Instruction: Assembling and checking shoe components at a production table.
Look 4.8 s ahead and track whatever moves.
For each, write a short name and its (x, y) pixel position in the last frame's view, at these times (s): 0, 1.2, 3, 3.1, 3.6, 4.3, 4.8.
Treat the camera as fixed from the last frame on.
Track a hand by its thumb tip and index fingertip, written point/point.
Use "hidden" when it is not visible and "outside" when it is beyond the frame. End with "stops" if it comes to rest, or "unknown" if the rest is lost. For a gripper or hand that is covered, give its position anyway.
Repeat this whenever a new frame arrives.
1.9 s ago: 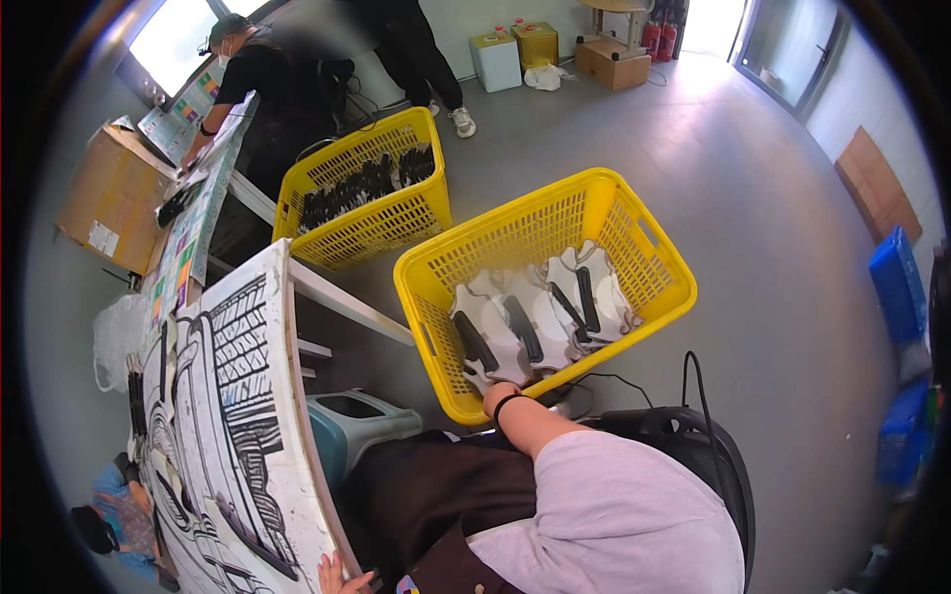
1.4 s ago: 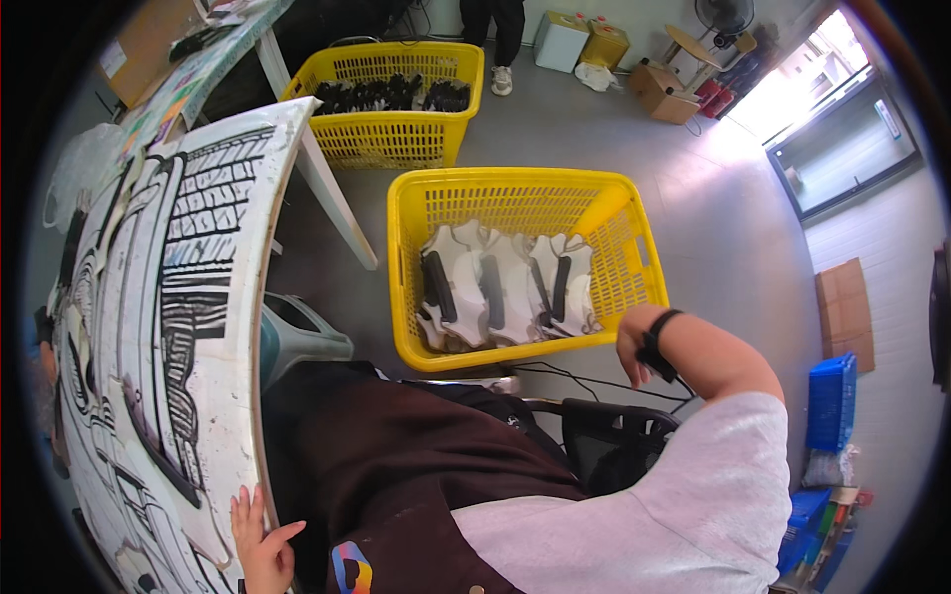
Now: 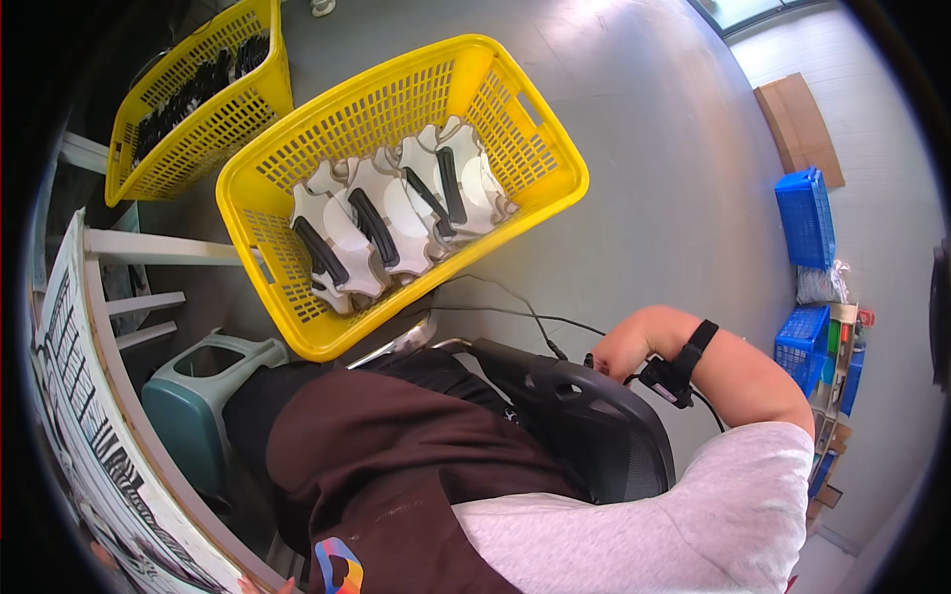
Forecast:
left hand: (288, 591)/(283, 580) (297, 591)/(285, 579) outside/(302, 584) stops
right hand: (612, 401)/(604, 404) (619, 368)/(627, 377) (629, 394)/(624, 396) (629, 393)/(624, 395) (629, 393)/(623, 393) (632, 383)/(626, 382) (623, 362)/(622, 355)

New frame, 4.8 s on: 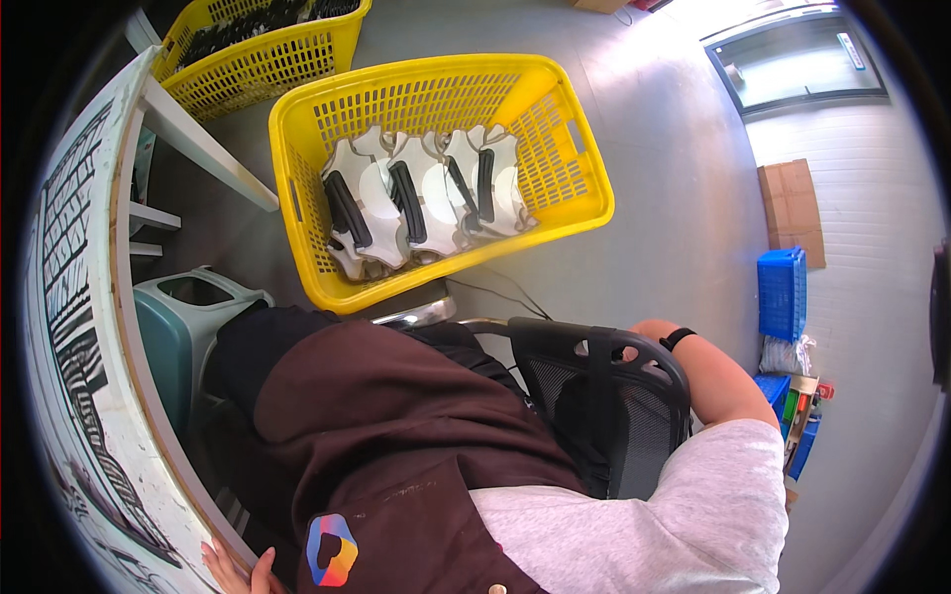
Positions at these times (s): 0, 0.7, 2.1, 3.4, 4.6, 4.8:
left hand: (252, 579)/(256, 552) (250, 575)/(258, 551) (262, 576)/(269, 553) outside outside unknown
right hand: (620, 365)/(617, 362) (626, 374)/(620, 376) (620, 243)/(622, 227) (267, 555)/(259, 543) (130, 468)/(100, 458) (116, 464)/(99, 465)

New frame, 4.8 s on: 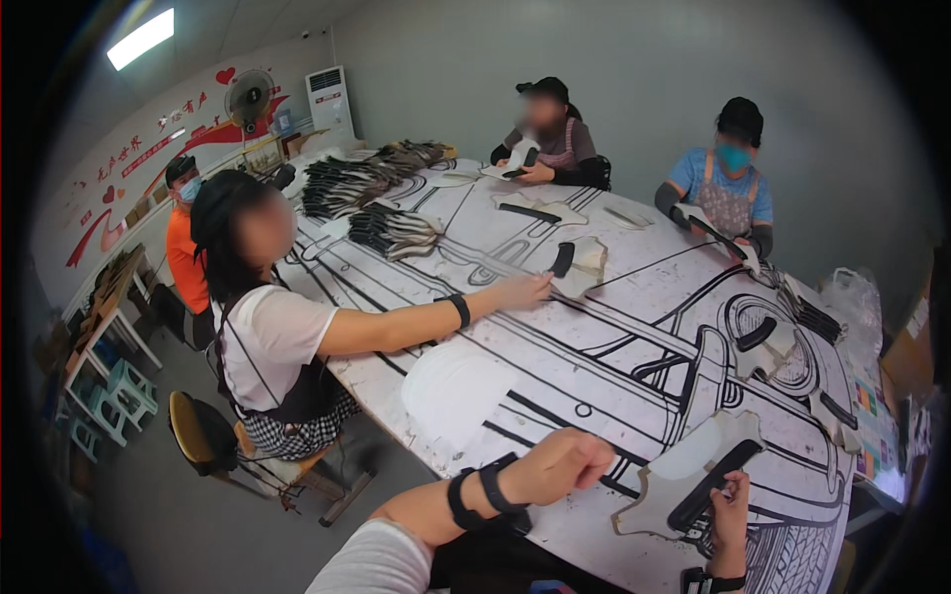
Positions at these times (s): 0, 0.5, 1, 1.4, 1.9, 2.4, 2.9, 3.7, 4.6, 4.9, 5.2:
beige shoe upper with black padded collar and white insert: (692, 474) (669, 411) (656, 418) (697, 333) (650, 401) (638, 427) (629, 442) (598, 417) (634, 431) (649, 431) (665, 440)
left hand: (604, 456)/(583, 484) (625, 359)/(659, 382) (631, 431)/(649, 413) (611, 389)/(634, 348) (623, 414)/(644, 387) (620, 433)/(632, 424) (606, 458)/(621, 439) (636, 452)/(640, 440) (628, 437)/(634, 433) (640, 425)/(635, 411) (628, 413)/(628, 396)
right hand: (713, 494)/(727, 478) (683, 453)/(704, 435) (667, 461)/(687, 437) (673, 475)/(704, 447) (678, 455)/(679, 422) (684, 465)/(682, 445) (758, 391)/(761, 392) (489, 386)/(476, 395) (702, 481)/(708, 465) (716, 470)/(720, 468) (711, 474)/(720, 466)

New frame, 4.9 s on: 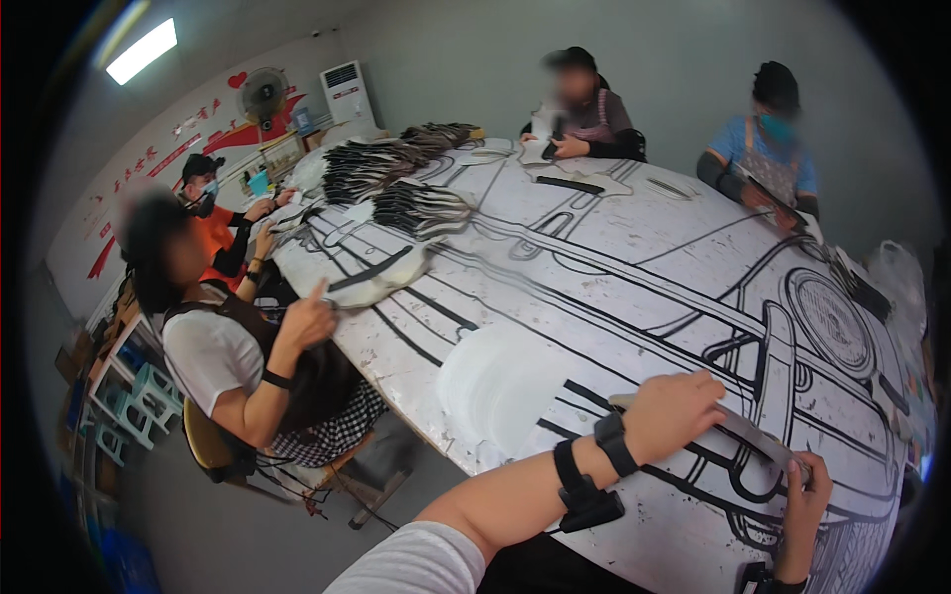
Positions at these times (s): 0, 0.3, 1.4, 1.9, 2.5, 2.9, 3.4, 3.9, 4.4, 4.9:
beige shoe upper with black padded collar and white insert: (728, 423) (746, 434) (769, 415) (785, 429) (760, 418) (751, 432) (742, 459) (736, 469) (741, 453) (745, 444)
left hand: (721, 416)/(715, 400) (709, 402)/(706, 382) (675, 416)/(713, 384) (676, 418)/(716, 377) (682, 424)/(714, 390) (690, 447)/(705, 443) (682, 474)/(675, 471) (686, 489)/(690, 481) (673, 463)/(681, 442) (665, 436)/(685, 414)
right hand: (793, 465)/(796, 462) (790, 469)/(798, 461) (757, 449)/(770, 412) (774, 475)/(800, 429) (754, 466)/(780, 441) (719, 479)/(739, 475) (711, 494)/(720, 493) (692, 505)/(698, 500) (715, 498)/(721, 494) (748, 493)/(754, 457)

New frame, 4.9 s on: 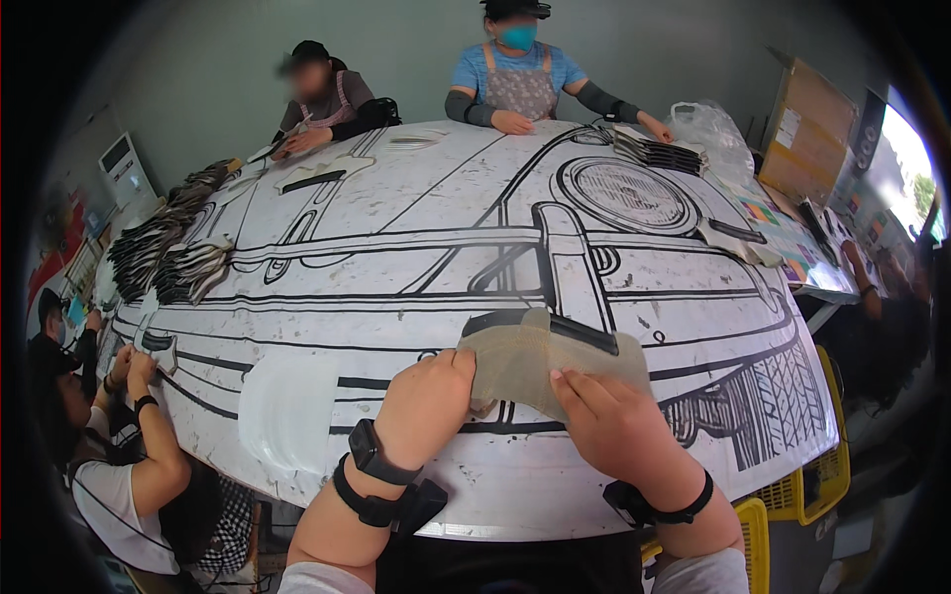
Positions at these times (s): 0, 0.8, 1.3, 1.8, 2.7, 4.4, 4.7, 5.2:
beige shoe upper with black padded collar and white insert: (547, 361) (545, 342) (524, 355) (509, 365) (553, 330) hidden hidden hidden
left hand: (457, 390)/(466, 359) (467, 364)/(493, 333) (524, 418)/(547, 404) (524, 399)/(541, 348) (449, 365)/(467, 344) (435, 350)/(443, 328) (436, 338)/(444, 325) (475, 369)/(486, 345)
right hand: (578, 409)/(559, 372) (608, 365)/(602, 347) (622, 384)/(605, 360) (582, 413)/(572, 384) (594, 359)/(590, 343) (769, 554)/(773, 550) (684, 393)/(674, 387) (497, 329)/(496, 320)

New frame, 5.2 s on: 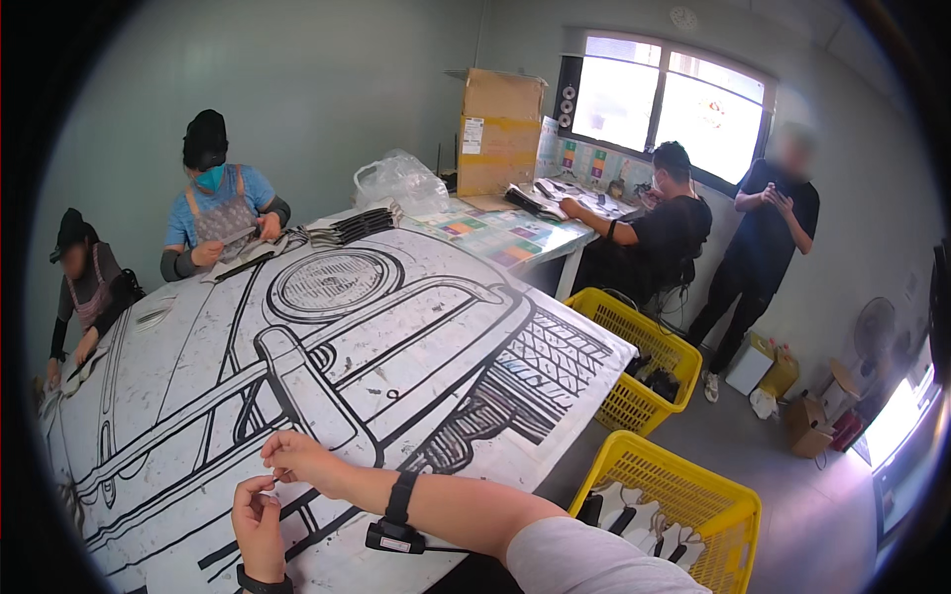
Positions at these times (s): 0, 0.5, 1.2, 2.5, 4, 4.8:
left hand: (273, 504)/(267, 480) (260, 491)/(255, 472) (259, 490)/(258, 478) (262, 495)/(257, 476) stops
right hand: (269, 463)/(265, 456) (276, 492)/(272, 486) (287, 507)/(273, 498) (289, 504)/(262, 488) stops

